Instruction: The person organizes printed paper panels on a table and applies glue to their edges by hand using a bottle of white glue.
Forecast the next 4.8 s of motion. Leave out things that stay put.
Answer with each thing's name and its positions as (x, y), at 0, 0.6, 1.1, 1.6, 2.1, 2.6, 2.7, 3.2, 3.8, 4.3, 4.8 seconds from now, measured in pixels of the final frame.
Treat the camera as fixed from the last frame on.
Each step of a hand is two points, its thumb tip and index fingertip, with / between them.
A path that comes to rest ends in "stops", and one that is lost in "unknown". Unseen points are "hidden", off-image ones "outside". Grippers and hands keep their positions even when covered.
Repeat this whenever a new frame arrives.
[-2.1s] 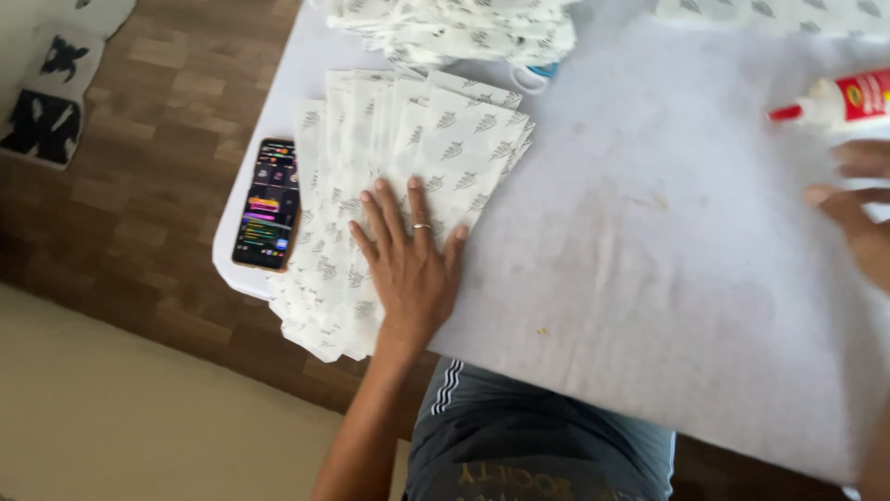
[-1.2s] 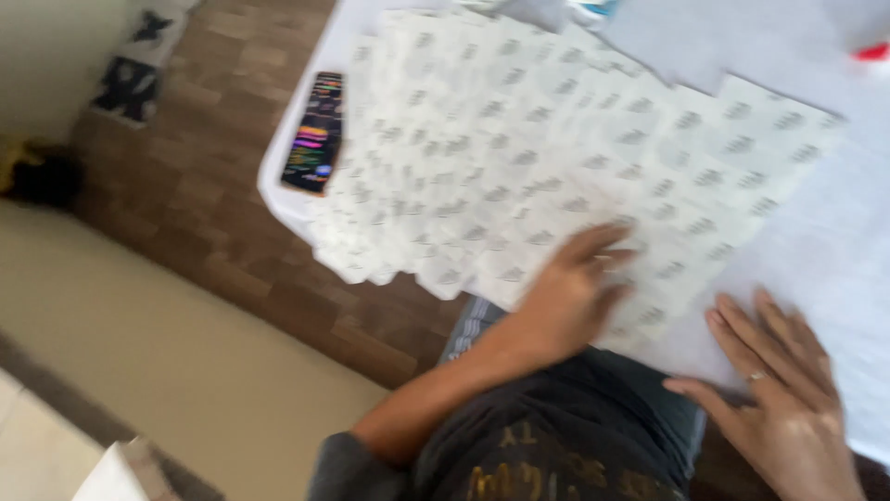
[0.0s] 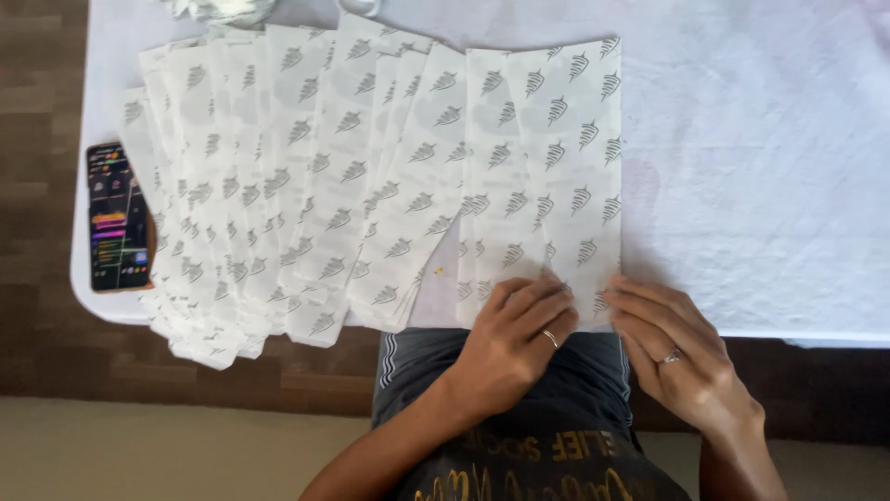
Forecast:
leaf-printed tapered paper panel: (574, 174) (656, 160) (656, 163) (644, 168) (678, 164) (879, 169) (872, 172) outside stops
leaf-printed tapered paper panel: (501, 167) (501, 167) (501, 167) (501, 167) (501, 167) (494, 178) (501, 174) (646, 164) (659, 166) (666, 160) (671, 161)
left hand: (573, 320)/(573, 313) (630, 322)/(623, 319) (637, 301)/(626, 305) (609, 307)/(622, 300) (620, 334)/(616, 308) (529, 327)/(525, 304) (522, 318)/(534, 313) (657, 333)/(656, 316) (661, 311)/(669, 310) (677, 311)/(673, 306) (664, 300)/(669, 302)
right hand: (609, 328)/(607, 317) (657, 332)/(653, 320) (646, 308)/(660, 307) (649, 314)/(674, 285) (706, 282)/(716, 276) outside outside (654, 299)/(659, 282) (697, 327)/(706, 315) (694, 315)/(697, 313) (698, 305)/(709, 306)

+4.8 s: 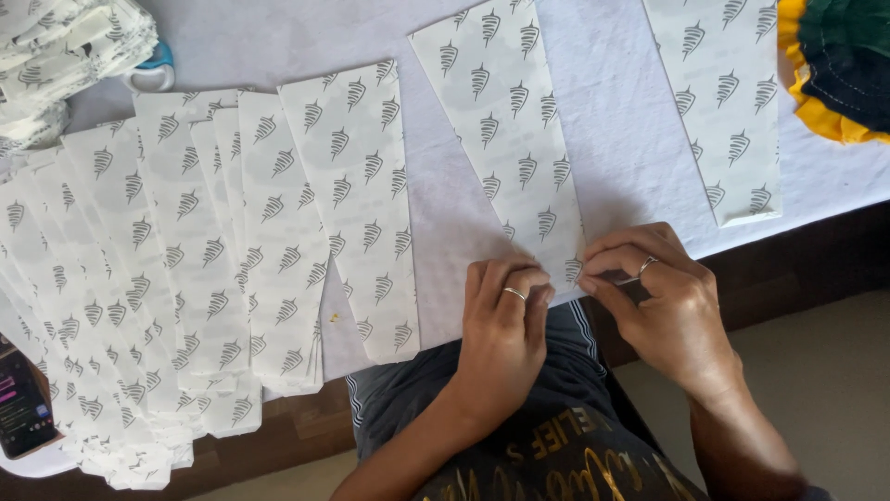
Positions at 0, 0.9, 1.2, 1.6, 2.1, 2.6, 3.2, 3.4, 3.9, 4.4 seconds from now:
leaf-printed tapered paper panel: (508, 139) (503, 137) (623, 98) (632, 93) (619, 107) stops
leaf-printed tapered paper panel: (359, 202) (359, 202) (359, 202) (362, 208) (370, 209) (427, 201) (423, 201) (413, 187) (415, 182) (420, 183)
left hand: (543, 282)/(547, 284) (533, 289)/(545, 284) (457, 306)/(454, 290) (405, 310)/(322, 277) (410, 292)/(331, 272) (402, 288)/(384, 286) (460, 355)/(452, 348) (460, 345)/(462, 340) (469, 327)/(466, 326) (454, 321)/(462, 318)
right hand: (582, 273)/(589, 273) (567, 237)/(578, 231) (682, 198)/(689, 193) (696, 186)/(708, 183) (464, 297)/(472, 269) (463, 305)/(460, 266) (495, 345)/(492, 318) (494, 345)/(491, 326) (495, 325)/(494, 321) (516, 303)/(514, 292)

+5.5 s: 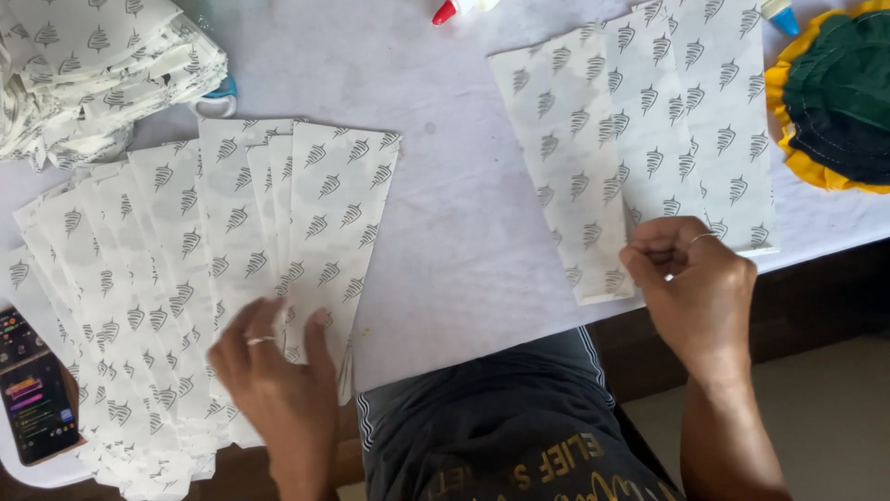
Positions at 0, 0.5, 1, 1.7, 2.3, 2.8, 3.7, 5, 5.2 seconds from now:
stack of leaf-printed paper panels: (195, 292) (207, 287) (165, 301) stops
leaf-printed tapered paper panel: (338, 244) (341, 250) (344, 242) (436, 227) (489, 191) (485, 192) (484, 193) (489, 187) (492, 185)
left hand: (318, 310)/(281, 302) (330, 323)/(272, 316) (332, 301)/(311, 302) (409, 279)/(431, 294) (333, 270)/(341, 278) (533, 336)/(527, 327) (520, 317)/(530, 309) (536, 320)/(541, 286) (537, 314)/(528, 284)
right hand: (629, 250)/(641, 237) (634, 256)/(657, 243) (594, 250)/(604, 250) (485, 265)/(487, 269) (544, 221)/(547, 232) (563, 333)/(562, 314) (566, 304)/(553, 301) (631, 256)/(663, 247) (579, 272)/(588, 259)

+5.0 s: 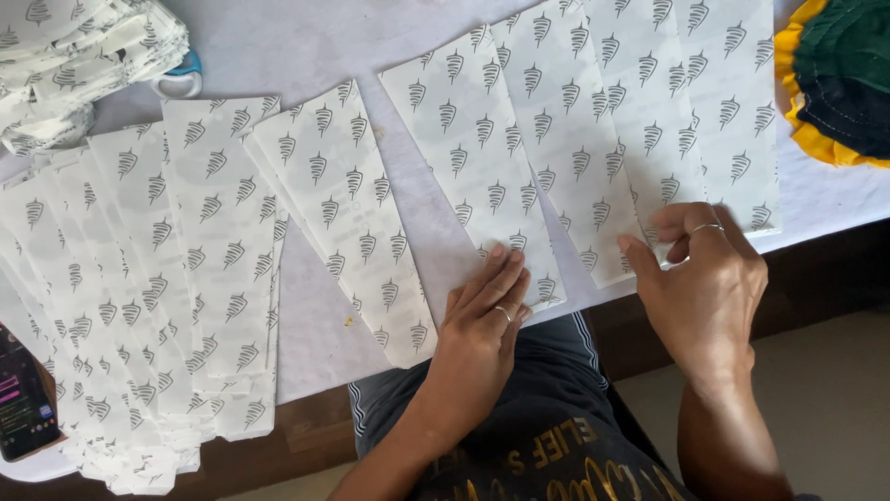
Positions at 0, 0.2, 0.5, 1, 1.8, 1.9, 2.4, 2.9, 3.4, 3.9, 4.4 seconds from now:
leaf-printed tapered paper panel: (473, 170) (472, 169) (471, 171) (496, 160) (506, 161) stops
leaf-printed tapered paper panel: (345, 220) (345, 220) (345, 220) (345, 220) (349, 216) (333, 221) (425, 183) (425, 181) (424, 179) (423, 176) (429, 181)
left hand: (526, 308)/(530, 273) (526, 303)/(515, 273) (527, 303)/(498, 262) (540, 298)/(526, 260) (384, 308)/(344, 277) (385, 306)/(346, 279) (407, 310)/(386, 297) (485, 330)/(475, 319) (477, 326)/(474, 323) (476, 314)/(472, 309) (395, 330)/(397, 319)
right hand: (626, 240)/(659, 230) (570, 258)/(580, 244) (538, 266)/(560, 258) (563, 250)/(577, 249) (400, 309)/(423, 278) (402, 296)/(420, 274) (473, 259)/(493, 255) (502, 328)/(498, 306) (502, 325)/(490, 314) (490, 310)/(491, 310) (504, 304)/(492, 309)

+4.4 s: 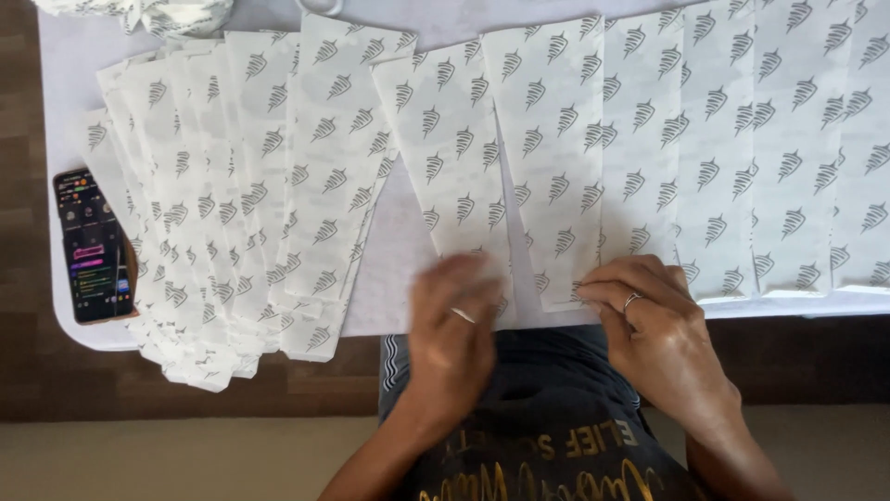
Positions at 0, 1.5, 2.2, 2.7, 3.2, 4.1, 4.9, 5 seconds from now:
stack of leaf-printed paper panels: (236, 202) (236, 202) (236, 202) (239, 196) (240, 193) (224, 204) (208, 223) (208, 223)
leaf-printed tapered paper panel: (452, 170) (462, 168) (459, 169) (456, 178) (453, 191) stops
leaf-printed tapered paper panel: hidden hidden hidden hidden hidden (224, 173) (409, 168) (411, 166)
left hand: (486, 294)/(497, 283) (480, 321)/(487, 319) (490, 305)/(483, 304) (353, 245)/(263, 216) (341, 240)/(262, 225) (161, 248)/(165, 250) (404, 249)/(400, 239) (404, 248)/(391, 235)
right hand: (595, 296)/(582, 299) (509, 317)/(509, 319) (505, 305)/(510, 310) (516, 306)/(514, 309) stops

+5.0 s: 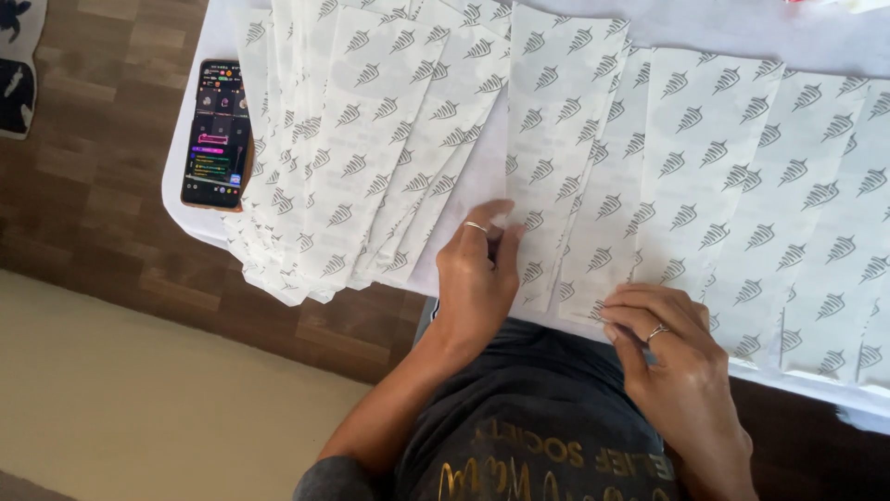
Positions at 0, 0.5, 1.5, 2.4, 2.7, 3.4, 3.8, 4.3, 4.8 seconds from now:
stack of leaf-printed paper panels: (355, 143) (355, 143) (355, 143) (355, 143) (355, 143) (355, 143) (355, 132) (331, 119) (341, 122)
left hand: (515, 228)/(507, 211) (509, 224)/(495, 196) (470, 261)/(480, 252) (513, 297)/(511, 294) (511, 297)/(511, 294) (498, 282)/(512, 277) (453, 193)/(441, 136) (396, 151)/(382, 112) (360, 152)/(323, 154)
right hand: (608, 320)/(607, 323) (561, 272)/(579, 241) (574, 266)/(569, 266) (535, 297)/(535, 298) (536, 298)/(537, 303) (542, 289)/(538, 288) (546, 293)/(539, 292) stops

